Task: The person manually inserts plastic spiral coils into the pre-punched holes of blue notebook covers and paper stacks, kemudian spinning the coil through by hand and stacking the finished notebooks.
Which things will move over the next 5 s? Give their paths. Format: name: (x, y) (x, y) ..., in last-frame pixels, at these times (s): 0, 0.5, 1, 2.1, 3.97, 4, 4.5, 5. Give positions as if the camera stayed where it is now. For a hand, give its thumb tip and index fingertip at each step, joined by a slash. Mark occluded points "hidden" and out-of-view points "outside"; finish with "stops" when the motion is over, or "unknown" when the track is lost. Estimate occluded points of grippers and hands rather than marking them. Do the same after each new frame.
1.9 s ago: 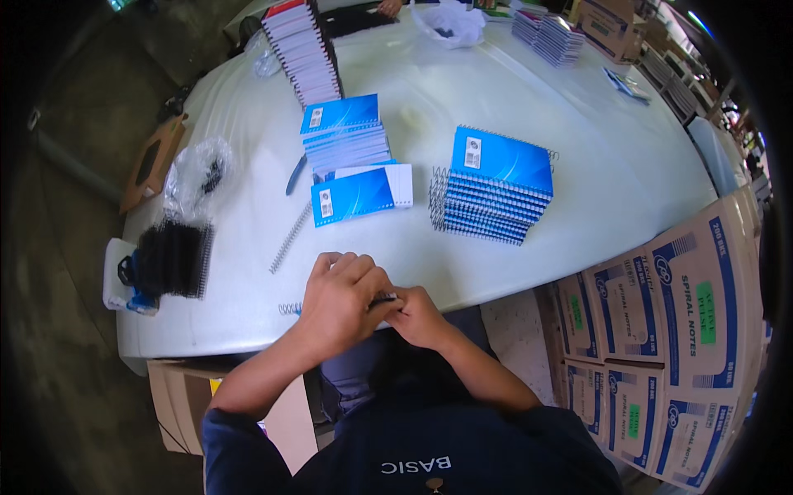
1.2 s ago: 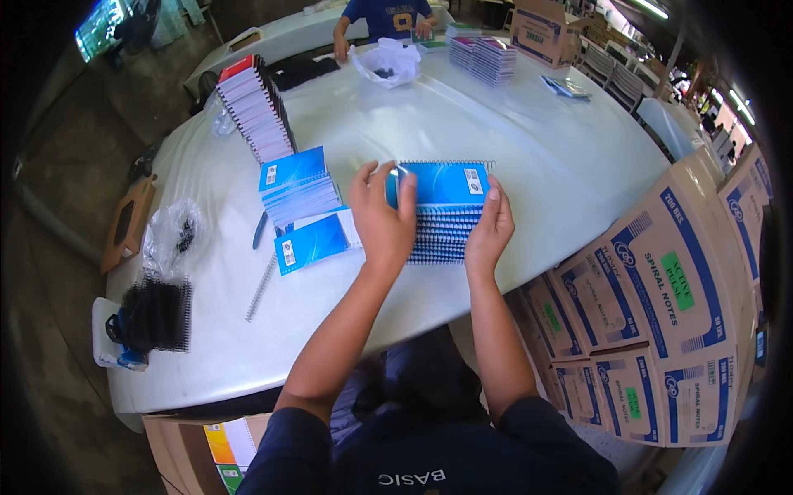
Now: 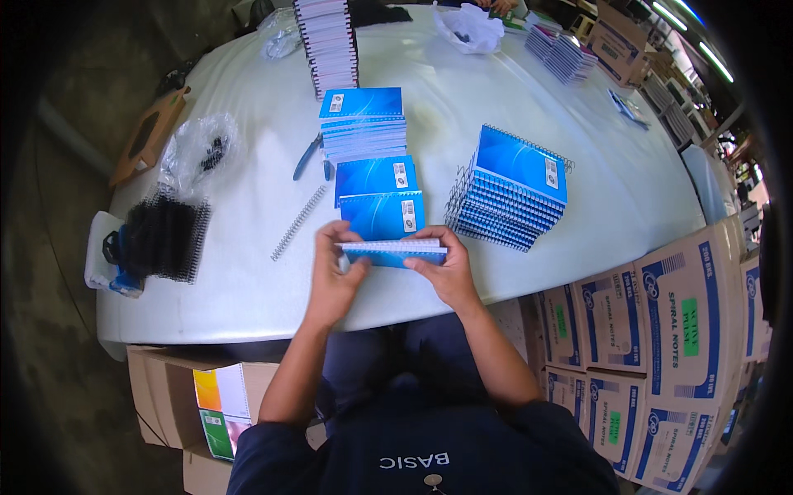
blue spiral notebook: (392, 254) (393, 267) (396, 256) (387, 274) (372, 309) (376, 309) (369, 274) (364, 289)
black spiral coil: (299, 223) (299, 223) (331, 247) (324, 243) (339, 300) (342, 299) (333, 263) (331, 277)
left hand: (365, 261)/(348, 223) (324, 250)/(331, 233) (333, 243)/(330, 261) (379, 310)/(350, 253) (379, 264)/(353, 212) (375, 260)/(351, 210) (385, 242)/(363, 257) (390, 281)/(336, 210)
right hand: (407, 260)/(415, 242) (404, 275)/(394, 258) (407, 261)/(401, 245) (396, 279)/(390, 264) (377, 309)/(378, 286) (379, 307)/(382, 296) (369, 272)/(379, 262) (368, 297)/(356, 274)

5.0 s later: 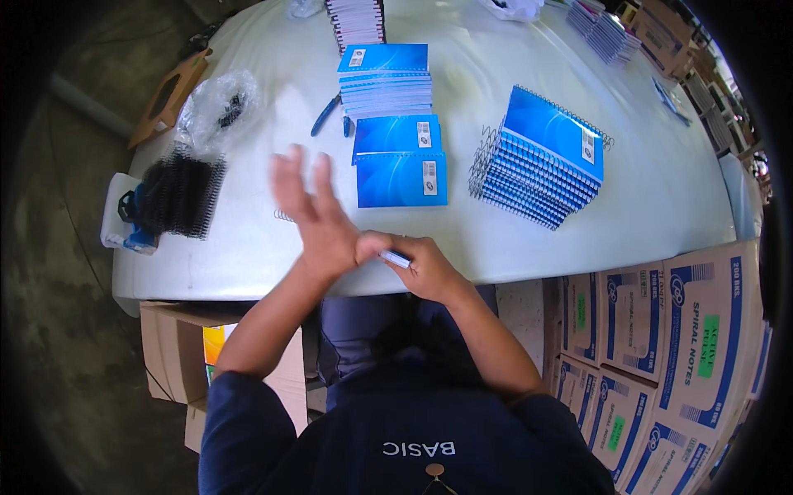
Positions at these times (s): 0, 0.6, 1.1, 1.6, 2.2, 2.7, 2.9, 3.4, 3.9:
blue spiral notebook: (374, 251) (369, 240) (373, 239) (410, 260) (564, 133) stops
blue spiral notebook: (401, 179) (401, 179) (401, 179) (401, 179) (401, 179) (401, 179) (401, 178) (391, 189) (389, 213)
black spiral coil: (335, 235) (363, 225) (365, 222) (409, 227) (569, 110) (568, 110) (568, 110) hidden hidden
left hand: (401, 244)/(345, 163) (402, 249)/(416, 224) (410, 240)/(418, 227) (435, 242)/(434, 215) (512, 107)/(495, 99) (378, 163)/(376, 135) (375, 178)/(348, 147) (365, 211)/(343, 176) (216, 183)/(207, 185)
right hand: (379, 260)/(368, 235) (387, 248)/(385, 240) (387, 240)/(383, 232) (436, 237)/(440, 208) (600, 170)/(608, 147) (520, 240)/(535, 209) (427, 209)/(445, 173) (434, 198)/(430, 179) (406, 218)/(401, 200)

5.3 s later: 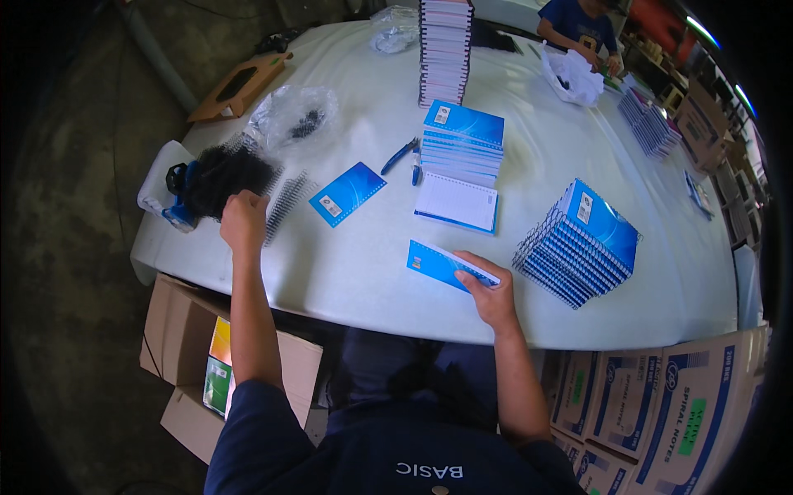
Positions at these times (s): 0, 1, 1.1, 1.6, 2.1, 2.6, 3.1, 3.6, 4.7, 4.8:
blue spiral notebook: (451, 267) (452, 266) (450, 266) (455, 264) (453, 265) (452, 267) (445, 272) (405, 311) (403, 316) (413, 315)
black spiral coil: hidden (398, 276) (398, 276) (378, 248) (384, 235) (389, 233) (396, 241) (346, 272) (363, 274) (376, 285)
left hand: (266, 198)/(255, 203) (285, 221)/(283, 221) (268, 212)/(277, 208) (395, 251)/(382, 249) (398, 233)/(392, 242) (402, 232)/(392, 238) (409, 257)/(412, 235) (388, 324)/(365, 273) (403, 353)/(389, 293) (397, 374)/(393, 315)
right hand: (457, 274)/(456, 255) (459, 273)/(456, 255) (458, 272)/(455, 255) (461, 270)/(459, 252) (459, 270)/(457, 252) (458, 273)/(454, 255) (444, 278)/(441, 261) (417, 325)/(410, 299) (408, 331)/(401, 302) (422, 323)/(419, 299)

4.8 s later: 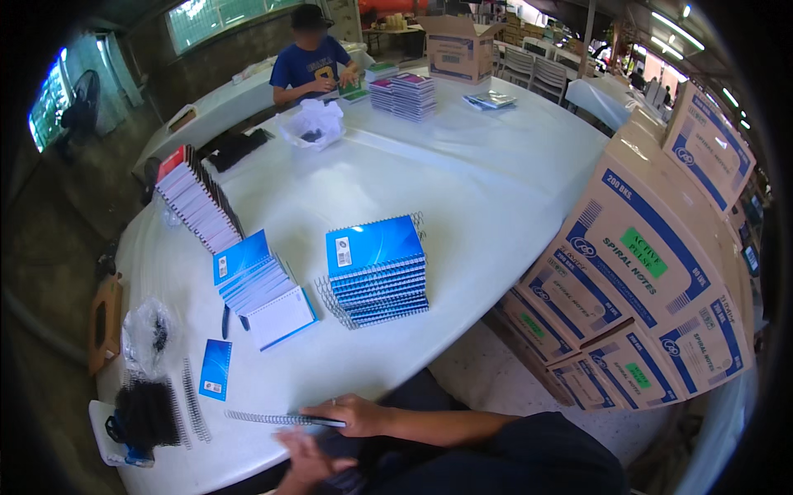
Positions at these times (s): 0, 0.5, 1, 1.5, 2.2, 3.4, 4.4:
blue spiral notebook: (310, 422) (309, 412) (296, 406) (292, 409) (290, 402) (372, 241) (372, 241)
blue spiral notebook: (281, 318) (281, 318) (281, 318) (281, 318) (281, 318) (284, 312) (303, 356)
black spiral coil: (275, 420) (275, 409) (270, 411) (273, 403) (277, 400) (367, 220) (367, 220)
left hand: (352, 462)/(301, 431) (348, 430)/(301, 401) (307, 402)/(300, 387) (332, 419)/(294, 395) (316, 399)/(310, 389) (293, 314)/(287, 296) (269, 381)/(278, 361)
right hand: (327, 419)/(302, 409) (315, 425)/(297, 411) (313, 406)/(301, 397) (312, 404)/(299, 395) (310, 405)/(304, 395) (442, 271)/(450, 243) (310, 376)/(304, 343)

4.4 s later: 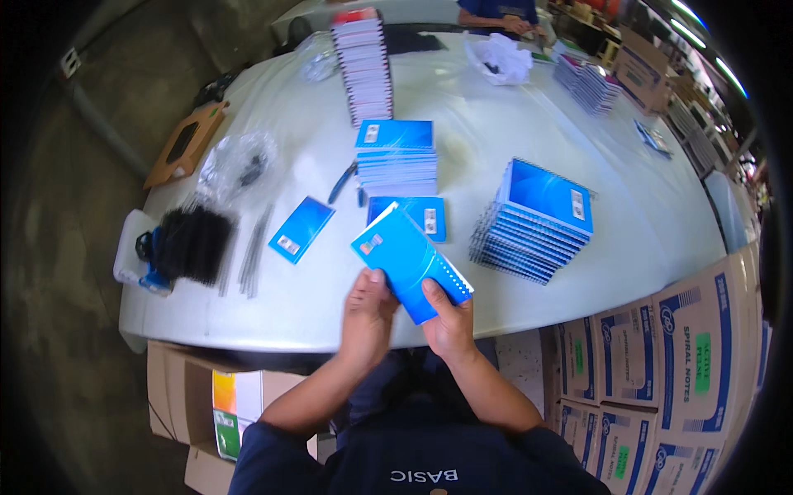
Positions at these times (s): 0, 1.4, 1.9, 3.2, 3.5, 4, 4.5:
blue spiral notebook: (410, 262) (382, 283) (388, 279) (397, 277) stops
black spiral coil: (256, 252) (256, 252) (257, 247) (327, 261) (330, 268) (312, 288) (317, 304)
left hand: (370, 272)/(387, 255) (361, 291)/(350, 273) (262, 245)/(245, 236) (347, 266)/(341, 263) (350, 274)/(350, 259) (334, 261)/(340, 258) (311, 276)/(323, 259)
right hand: (424, 288)/(427, 251) (395, 290)/(408, 270) (400, 284)/(390, 261) (407, 283)/(397, 264) (405, 286)/(397, 272) (406, 284)/(396, 269) (408, 280)/(398, 259)

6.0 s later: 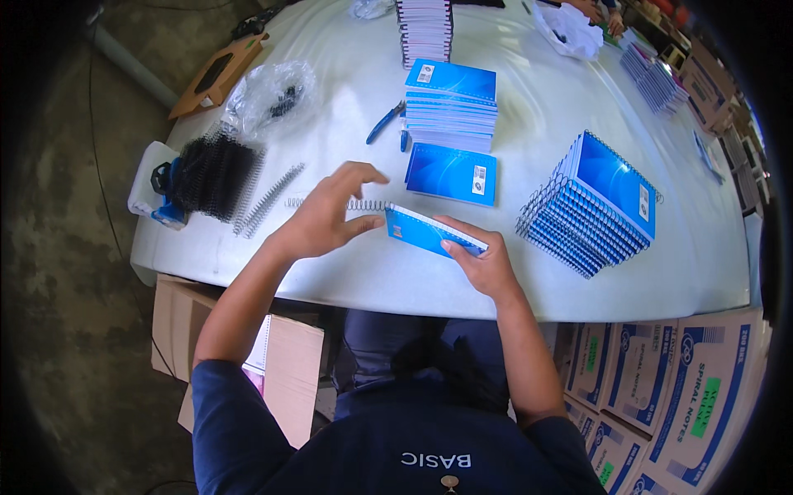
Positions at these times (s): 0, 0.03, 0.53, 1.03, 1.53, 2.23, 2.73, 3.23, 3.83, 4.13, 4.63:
blue spiral notebook: (434, 233) (434, 233) (423, 245) (409, 287) (403, 286) (413, 302) (416, 287) (400, 301) (403, 270) (400, 257) (397, 256)
black spiral coil: (339, 204) (342, 205) (325, 221) (328, 235) (347, 227) (329, 255) (355, 249) (350, 276) (384, 252) (391, 243) (390, 245)
left hand: (384, 209)/(376, 202) (384, 213)/(379, 203) (379, 238)/(383, 220) (393, 324)/(372, 256) (404, 328)/(367, 257) (406, 345)/(384, 284) (427, 338)/(403, 259) (421, 334)/(410, 282) (443, 328)/(432, 271) (462, 279)/(450, 244) (433, 281)/(443, 263)
right hand: (445, 242)/(437, 221) (445, 243)/(437, 222) (436, 255)/(427, 237) (422, 289)/(410, 268) (421, 296)/(409, 276) (427, 298)/(409, 282) (429, 292)/(414, 280) (410, 298)/(397, 276) (412, 284)/(415, 256) (418, 275)/(417, 263) (411, 273)/(411, 264)

